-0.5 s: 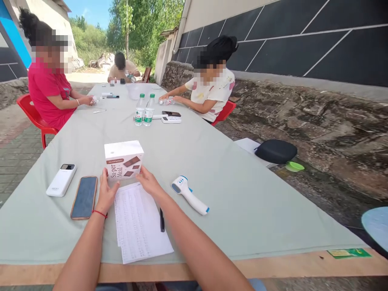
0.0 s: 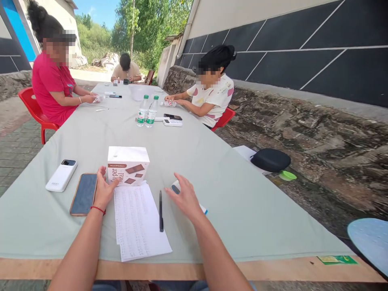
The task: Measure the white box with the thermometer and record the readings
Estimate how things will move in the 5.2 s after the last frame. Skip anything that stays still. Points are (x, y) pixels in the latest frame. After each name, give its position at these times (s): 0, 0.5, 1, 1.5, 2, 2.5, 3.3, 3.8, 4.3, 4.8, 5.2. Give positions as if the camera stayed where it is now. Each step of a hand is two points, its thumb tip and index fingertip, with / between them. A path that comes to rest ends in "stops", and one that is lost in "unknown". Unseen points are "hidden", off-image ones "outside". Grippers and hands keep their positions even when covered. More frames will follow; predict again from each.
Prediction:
white Super Meal box: (128, 167) (129, 170) (131, 174) (133, 174) (134, 173) (133, 173) (126, 160) (132, 161) stops
white and blue infrared thermometer: (179, 190) (179, 185) (152, 190) (155, 190) (155, 191) (156, 190) (182, 197) (186, 198) (191, 198) stops
black pen: (161, 211) (161, 211) (161, 211) (161, 211) (161, 211) (161, 211) (161, 211) (161, 211) (161, 200) (170, 213) (169, 214)
right hand: (165, 187)/(170, 175) (173, 193)/(172, 193) (149, 194)/(149, 202) (149, 193)/(147, 195) (148, 194)/(146, 194) (148, 197)/(146, 197) (168, 208)/(164, 208) (188, 205)/(190, 195) (163, 208)/(161, 200) (169, 212)/(161, 205) (160, 217)/(155, 211)

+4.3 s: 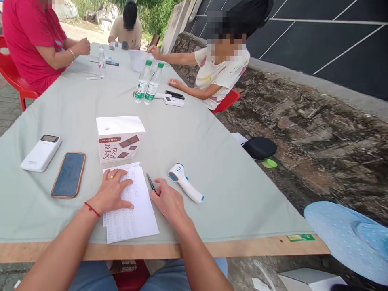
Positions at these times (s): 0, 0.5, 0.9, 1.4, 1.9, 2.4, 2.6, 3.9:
black pen: (153, 186) (168, 207) stops
right hand: (153, 191)/(151, 183) (159, 197)/(151, 188) (149, 200)/(145, 194) (148, 200)/(146, 203) stops

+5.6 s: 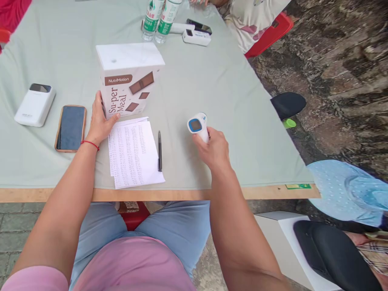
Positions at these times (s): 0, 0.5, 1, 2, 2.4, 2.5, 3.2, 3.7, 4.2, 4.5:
white Super Meal box: (129, 82) (123, 84) (117, 83) (138, 87) (134, 88) (132, 91) (114, 78) (121, 74) stops
white and blue infrared thermometer: hidden (154, 212) (277, 191) (156, 103) (152, 101) (156, 105) (185, 130) (179, 131) (184, 136) (184, 136)
black pen: (160, 151) (160, 151) (160, 151) (160, 151) (160, 151) (160, 151) (160, 151) (160, 151) (159, 150) (169, 141)
left hand: (118, 114)/(102, 89) (114, 112)/(100, 89) (108, 98)/(101, 94) (126, 114)/(112, 104) (126, 111)/(112, 103) (123, 109)/(111, 101) (104, 104)/(96, 93) (110, 112)/(104, 122) (128, 135)/(126, 129) (135, 153)/(135, 135)

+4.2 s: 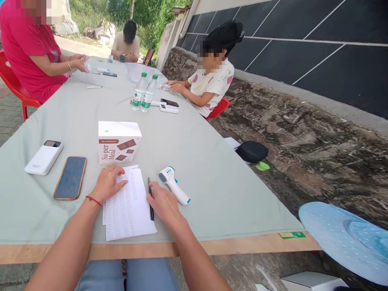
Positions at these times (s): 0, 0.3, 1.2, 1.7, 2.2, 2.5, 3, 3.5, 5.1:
black pen: (150, 200) (156, 195) (157, 201) (154, 202) (155, 202) (154, 202) (155, 203) (157, 202) (164, 211)
left hand: (124, 182)/(123, 176) (131, 200)/(131, 181) (132, 206)/(133, 184) (134, 205)/(134, 185) (133, 206)/(134, 185) (133, 206)/(133, 185) (133, 206)/(134, 185) (133, 207)/(134, 185) (131, 191)/(129, 185)
right hand: (151, 193)/(148, 187) (157, 196)/(156, 185) (141, 203)/(142, 206) (141, 203)/(141, 206) (142, 203)/(142, 206) (142, 203)/(142, 206) (142, 204)/(142, 207) (143, 203)/(143, 205) (151, 198)/(148, 197)

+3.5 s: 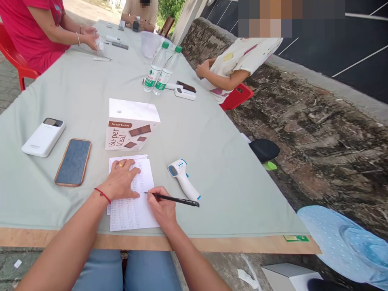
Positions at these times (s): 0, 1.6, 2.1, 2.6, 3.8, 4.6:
white Super Meal box: (132, 125) (132, 125) (125, 127) (124, 127) (134, 134) (134, 135)
white and blue infrared thermometer: (182, 179) (182, 179) (182, 179) (182, 179) (145, 163) (157, 162)
black pen: (172, 199) (179, 209) (159, 188) stops
left hand: (137, 196)/(139, 174) (137, 180)/(135, 173) (111, 148)/(97, 132) (119, 146)/(101, 135) (124, 146)/(110, 132) (126, 151)/(112, 134)
right hand: (149, 193)/(149, 196) (158, 189)/(155, 188) (158, 164)/(144, 155) (145, 145)/(146, 128) (138, 168)/(134, 174) (148, 172)/(142, 174)

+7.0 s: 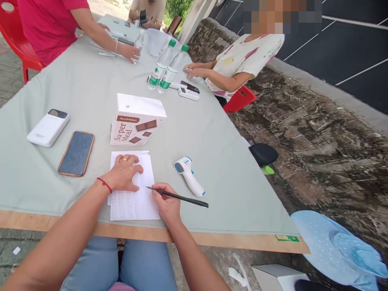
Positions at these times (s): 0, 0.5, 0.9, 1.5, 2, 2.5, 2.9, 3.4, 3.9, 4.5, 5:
black pen: (178, 196) (169, 195) (168, 195) (170, 194) (168, 194) (169, 194) (169, 194) (170, 194) (172, 194) (172, 195) (158, 188)
left hand: (136, 188)/(140, 175) (137, 189)/(140, 175) (136, 189)/(140, 174) (136, 189)/(140, 174) (136, 189)/(140, 174) (136, 188)/(140, 174) (136, 188)/(140, 174) (136, 188)/(140, 175) (136, 188)/(140, 174) (136, 187)/(139, 174) (111, 140)/(101, 130)
right hand: (152, 189)/(151, 188) (147, 190)/(146, 191) (147, 191)/(145, 192) (148, 190)/(146, 192) (147, 190)/(146, 192) (148, 191)/(146, 192) (148, 191)/(146, 193) (149, 190)/(148, 192) (150, 191)/(149, 193) (152, 190)/(150, 191) (158, 180)/(152, 167)

